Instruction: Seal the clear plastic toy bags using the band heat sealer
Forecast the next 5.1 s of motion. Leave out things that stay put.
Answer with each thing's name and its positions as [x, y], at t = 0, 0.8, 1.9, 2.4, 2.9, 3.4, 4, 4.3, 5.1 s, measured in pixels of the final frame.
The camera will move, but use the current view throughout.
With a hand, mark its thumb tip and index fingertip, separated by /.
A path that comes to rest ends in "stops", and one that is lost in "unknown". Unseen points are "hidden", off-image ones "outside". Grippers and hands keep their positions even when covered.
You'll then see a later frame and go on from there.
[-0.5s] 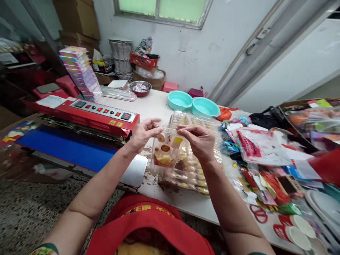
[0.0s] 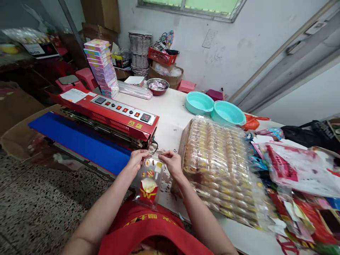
clear bag of toy fries: [149, 181] [117, 148] [57, 132] [57, 132] hidden hidden hidden hidden hidden
clear bag of toy fries: hidden [196, 159] [169, 170] [139, 169] [115, 154] [92, 140] [92, 140] [92, 140] hidden
clear bag of toy fries: hidden hidden hidden hidden hidden [201, 147] [147, 170] [137, 170] [96, 144]
left hand: [151, 151]/[148, 151] [116, 138]/[108, 134] [160, 143]/[157, 142] [144, 147]/[141, 148] unknown
right hand: [158, 154]/[162, 154] [192, 165]/[196, 158] [174, 148]/[174, 147] [152, 150]/[156, 149] [172, 154]/[179, 146] [208, 148]/[209, 150] [159, 152]/[160, 151] [149, 147]/[153, 147] [205, 151]/[208, 154]

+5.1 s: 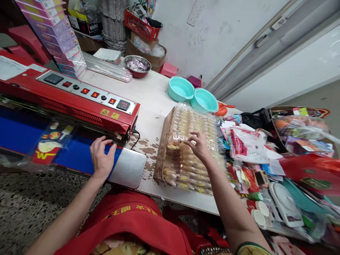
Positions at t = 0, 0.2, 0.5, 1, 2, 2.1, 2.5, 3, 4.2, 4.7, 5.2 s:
clear bag of toy fries: [179, 140] [183, 144] hidden [101, 172] [10, 139] [10, 139] [10, 139] [10, 139] hidden hidden hidden
clear bag of toy fries: hidden hidden hidden hidden [185, 139] [179, 139] [131, 164] [127, 165] [109, 163] [120, 169] [119, 171]
left hand: [115, 144]/[111, 141] [136, 145]/[133, 137] [142, 134]/[142, 134] [121, 141]/[118, 143] [138, 146]/[136, 138] [146, 146]/[142, 134] [143, 148]/[134, 138] [136, 154]/[129, 139] [115, 141]/[110, 139] [126, 147]/[125, 143] [123, 140]/[120, 142]
right hand: [185, 140]/[188, 143] [191, 135]/[189, 135] [155, 143]/[154, 142] [130, 141]/[135, 141] [196, 129]/[195, 131] [197, 129]/[196, 129] [152, 146]/[153, 147] [146, 147]/[147, 149] [129, 136]/[133, 136] [137, 146]/[140, 147] [131, 147]/[134, 147]

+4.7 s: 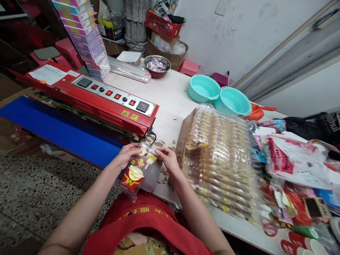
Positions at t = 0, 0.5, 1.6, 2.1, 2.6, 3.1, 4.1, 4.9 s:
clear bag of toy fries: [137, 172] [135, 173] [85, 143] [85, 143] [85, 143] hidden hidden hidden
clear bag of toy fries: hidden hidden [200, 145] hidden [131, 177] [112, 156] [23, 123] hidden
clear bag of toy fries: hidden hidden hidden hidden hidden hidden [147, 176] [123, 160]
left hand: [143, 150]/[142, 145] [141, 142]/[138, 144] [125, 141]/[121, 137] [170, 145]/[167, 129] [144, 142]/[142, 145] [112, 136]/[106, 134] [155, 142]/[153, 142] [126, 139]/[120, 137]
right hand: [155, 150]/[157, 150] [148, 150]/[151, 150] [208, 140]/[211, 144] [196, 151]/[196, 150] [153, 149]/[158, 147] [174, 133]/[181, 127] [168, 149]/[169, 148] [151, 135]/[156, 136]

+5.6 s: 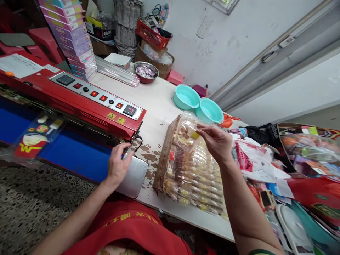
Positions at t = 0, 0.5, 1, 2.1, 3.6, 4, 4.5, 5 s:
clear bag of toy fries: [186, 132] [134, 165] [125, 171] [107, 166] outside hidden hidden hidden
clear bag of toy fries: hidden hidden hidden hidden [121, 175] [114, 176] [103, 164] [72, 147]
left hand: [132, 151]/[130, 145] [147, 153]/[143, 139] [134, 144]/[133, 144] [111, 143]/[105, 143] [139, 149]/[139, 150] [128, 142]/[127, 148] [114, 146]/[110, 145] [88, 140]/[77, 135]
right hand: [198, 131]/[199, 131] [159, 146]/[160, 147] [146, 149]/[148, 149] [133, 138]/[138, 139] [147, 156]/[150, 154] [137, 151]/[142, 149] [130, 143]/[136, 142] [187, 128]/[191, 125]

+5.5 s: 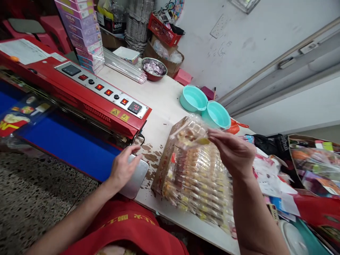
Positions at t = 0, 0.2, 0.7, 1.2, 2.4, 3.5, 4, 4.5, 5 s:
clear bag of toy fries: [190, 136] hidden [117, 181] hidden outside hidden hidden hidden hidden
clear bag of toy fries: hidden hidden hidden hidden [132, 181] [76, 143] [42, 115] hidden hidden
clear bag of toy fries: hidden hidden hidden hidden hidden [190, 126] [191, 126] [191, 128] [200, 131]
left hand: [141, 155]/[140, 147] [154, 147]/[153, 140] [131, 143]/[129, 147] unknown
right hand: [209, 139]/[209, 136] [168, 156]/[166, 153] [141, 151]/[144, 147] [160, 132]/[167, 129] [151, 155]/[152, 153] [189, 127]/[196, 122] [198, 128]/[201, 125] [199, 128]/[201, 126] [212, 135]/[211, 137]

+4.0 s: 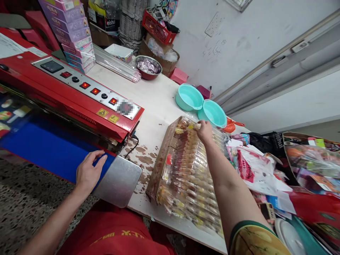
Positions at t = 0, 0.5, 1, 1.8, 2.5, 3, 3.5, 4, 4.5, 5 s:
clear bag of toy fries: [187, 126] [187, 128] [195, 131] [129, 186] [124, 180] [122, 180] [118, 184] [119, 194] [114, 196] [121, 191]
left hand: [105, 156]/[104, 153] [110, 162]/[110, 161] [128, 162]/[127, 156] [132, 183]/[133, 170] [127, 175]/[125, 167] [124, 176]/[121, 170] [127, 173]/[131, 158] [114, 172]/[107, 166] [111, 167]/[112, 169] [119, 156]/[117, 158]
right hand: [194, 128]/[197, 124] [195, 128]/[197, 126] [207, 136]/[206, 138] [159, 194]/[163, 186] [152, 168]/[148, 166] [147, 169]/[152, 169] [134, 176]/[134, 176] [133, 172]/[139, 171] [133, 175]/[139, 173] [129, 161]/[134, 161]

